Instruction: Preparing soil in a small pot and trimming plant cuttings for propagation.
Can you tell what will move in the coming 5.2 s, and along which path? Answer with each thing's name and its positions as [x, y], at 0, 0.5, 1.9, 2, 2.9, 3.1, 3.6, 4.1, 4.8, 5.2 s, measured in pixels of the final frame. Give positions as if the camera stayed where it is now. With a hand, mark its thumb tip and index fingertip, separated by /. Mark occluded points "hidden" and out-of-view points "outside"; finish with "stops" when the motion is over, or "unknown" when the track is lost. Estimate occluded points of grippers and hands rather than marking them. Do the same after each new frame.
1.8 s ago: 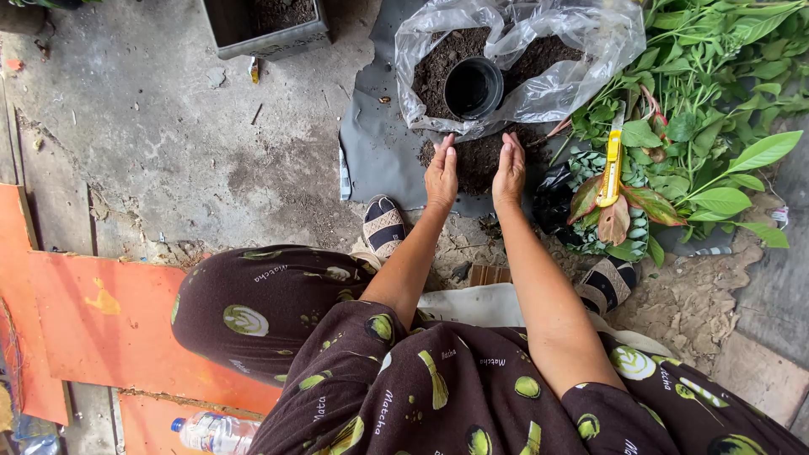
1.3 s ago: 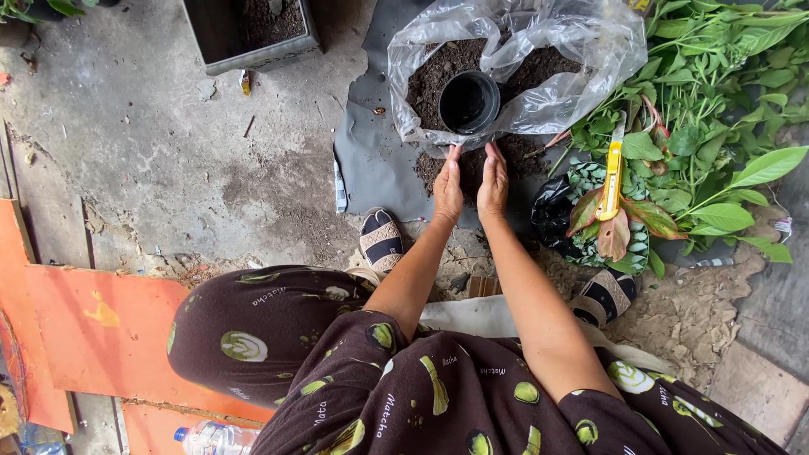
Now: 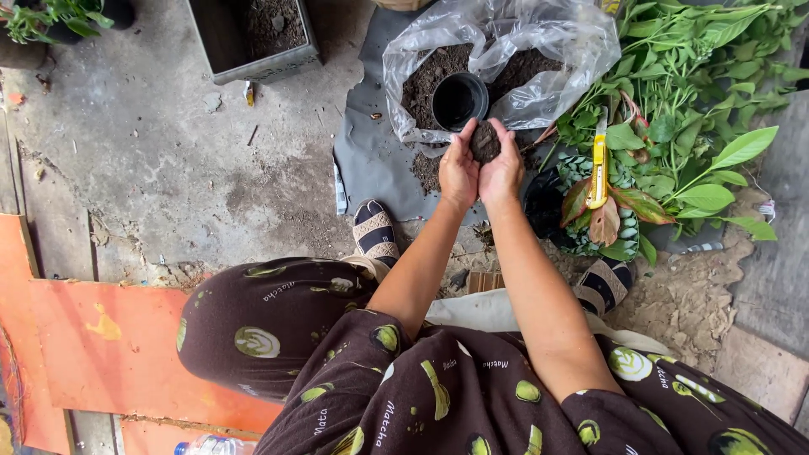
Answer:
left hand: [453, 134]/[474, 120] [441, 102]/[463, 87] [436, 98]/[455, 80] [436, 97]/[455, 80] [403, 96]/[425, 77] [367, 104]/[387, 82] [377, 110]/[394, 90] [415, 132]/[429, 118] [435, 151]/[445, 143] [446, 162]/[446, 146]
right hand: [516, 131]/[492, 118] [506, 94]/[480, 84] [489, 90]/[481, 74] [490, 90]/[481, 74] [462, 76]/[444, 65] [432, 77]/[412, 68] [464, 80]/[441, 74] [520, 110]/[497, 98] [500, 144]/[487, 137] [496, 151]/[486, 141]

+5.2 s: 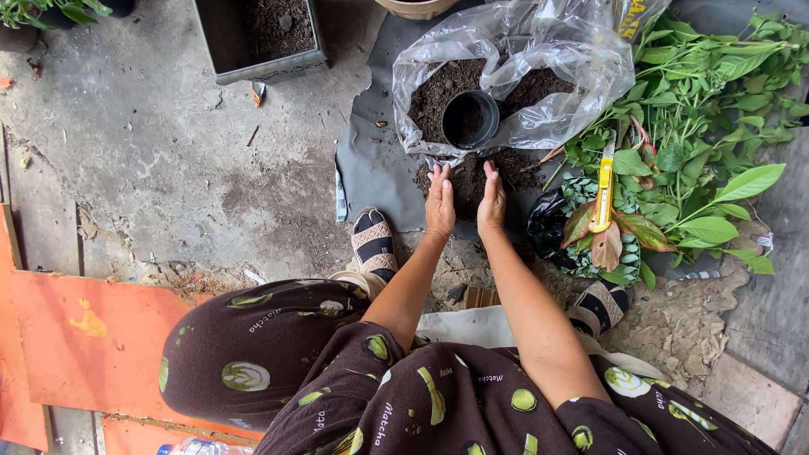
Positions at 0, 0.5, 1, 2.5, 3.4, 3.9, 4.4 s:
left hand: [446, 181]/[446, 164] [448, 183]/[458, 170] [453, 178]/[469, 168] [448, 136]/[470, 120] [434, 108]/[455, 92] [438, 101]/[439, 82] [437, 115]/[434, 100]
right hand: [495, 172]/[486, 161] [493, 179]/[482, 167] [506, 177]/[483, 166] [517, 130]/[484, 115] [508, 93]/[478, 82] [487, 109]/[492, 92] [483, 103]/[485, 90]

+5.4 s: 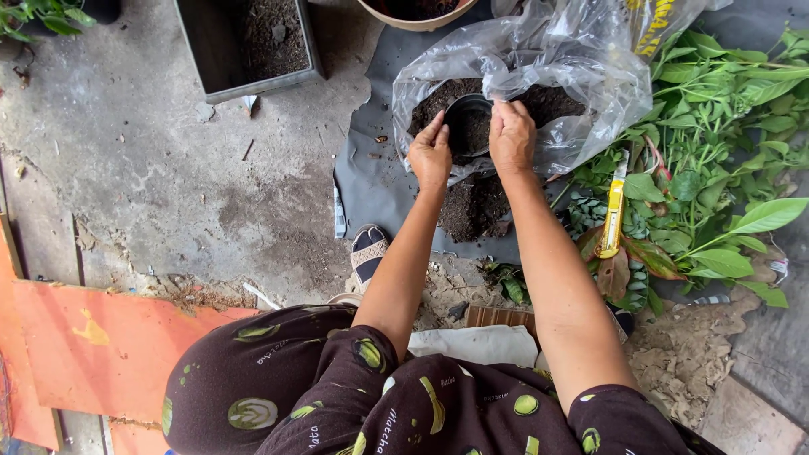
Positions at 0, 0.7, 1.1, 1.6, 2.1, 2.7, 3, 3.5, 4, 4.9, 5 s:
left hand: [445, 126]/[439, 111] [444, 144]/[440, 132] [448, 187]/[446, 178] [452, 203]/[448, 184] [445, 203]/[448, 189] [443, 192]/[463, 180] [445, 175]/[467, 161] [442, 125]/[470, 107] [438, 112]/[465, 98] [466, 117]/[454, 86] [473, 123]/[457, 85]
right hand: [496, 106]/[494, 95] [516, 146]/[522, 131] [515, 191]/[514, 182] [494, 203]/[486, 188] [499, 205]/[483, 187] [507, 194]/[480, 177] [519, 178]/[489, 157] [528, 121]/[493, 101] [533, 107]/[500, 89] [490, 117]/[494, 90] [488, 122]/[493, 94]

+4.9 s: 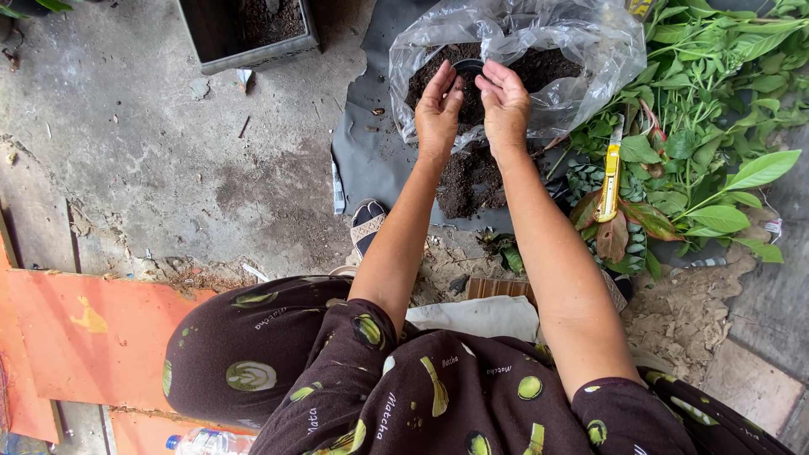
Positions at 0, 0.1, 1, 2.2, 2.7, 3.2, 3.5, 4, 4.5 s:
left hand: [460, 91]/[446, 60] [467, 97]/[450, 59] [439, 132]/[441, 121] [464, 163]/[450, 136] [471, 166]/[455, 139] [468, 164]/[457, 139] [450, 154]/[437, 135] [401, 135]/[386, 121] [410, 140]/[417, 130]
right hand: [484, 90]/[487, 62] [482, 95]/[486, 66] [489, 147]/[491, 135] [479, 162]/[484, 158] [479, 168]/[484, 164] [482, 163]/[485, 158] [476, 163]/[482, 159] [449, 149]/[445, 133] [475, 153]/[472, 141]

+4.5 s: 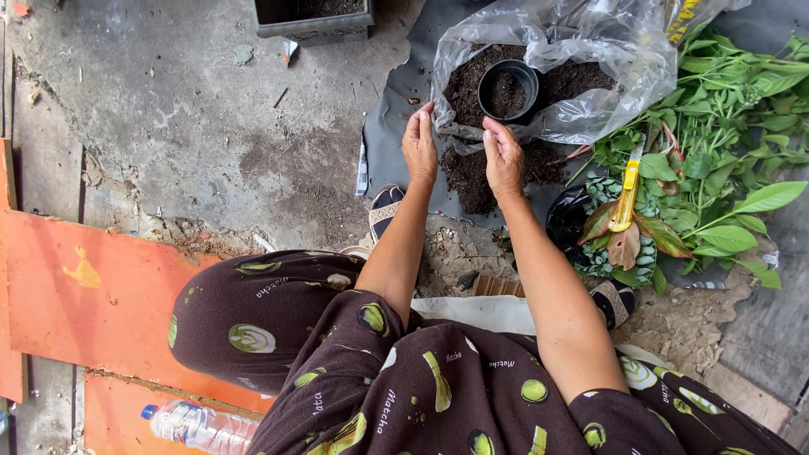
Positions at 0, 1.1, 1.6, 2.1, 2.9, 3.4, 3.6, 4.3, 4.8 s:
left hand: [424, 111]/[431, 103] [448, 157]/[450, 145] [458, 157]/[458, 140] [443, 156]/[461, 146] [449, 120]/[479, 106] [455, 76]/[486, 63] [456, 69]/[483, 58] [456, 61]/[476, 46] [438, 74]/[460, 56]
right hand: [487, 131]/[485, 119] [508, 153]/[512, 137] [497, 153]/[502, 135] [504, 154]/[483, 142] [529, 117]/[499, 101] [541, 70]/[506, 56] [541, 64]/[510, 53] [534, 59]/[517, 46] [524, 96]/[510, 79]

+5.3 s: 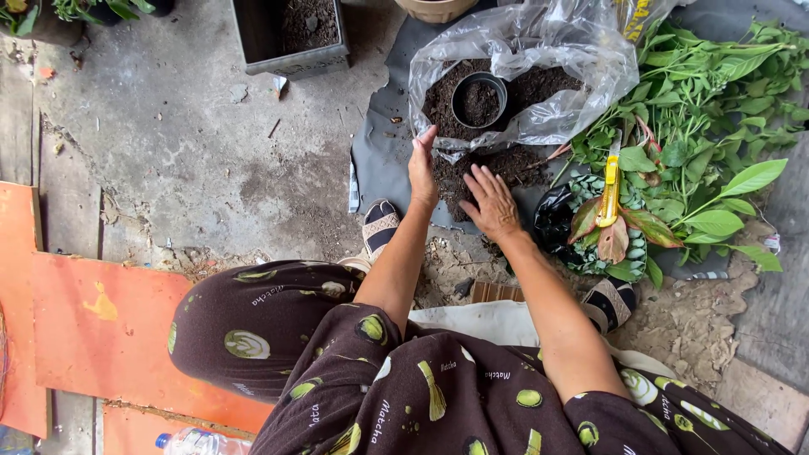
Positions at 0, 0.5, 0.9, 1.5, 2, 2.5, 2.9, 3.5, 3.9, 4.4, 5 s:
small black plastic pot: [479, 101] [479, 101] [479, 101] [479, 101] [479, 101] [479, 101] [479, 101] [479, 101] [479, 101] [499, 107] [483, 107]
left hand: [413, 140]/[433, 126] [411, 157]/[428, 146] [420, 163]/[434, 155] [444, 175]/[452, 164] [443, 175]/[463, 167] [446, 159]/[472, 147] [444, 126]/[474, 109] [443, 94]/[459, 79] [461, 112]/[444, 88] [477, 117]/[476, 90] [462, 125]/[454, 102]
right hand: [458, 200]/[467, 171] [455, 227]/[456, 184] [471, 187]/[490, 164] [473, 179]/[478, 162] [490, 174]/[478, 165] [507, 155]/[487, 143] [517, 117]/[493, 104] [497, 99]/[497, 84] [496, 113]/[511, 98] [507, 124]/[512, 107] [501, 119]/[510, 94]

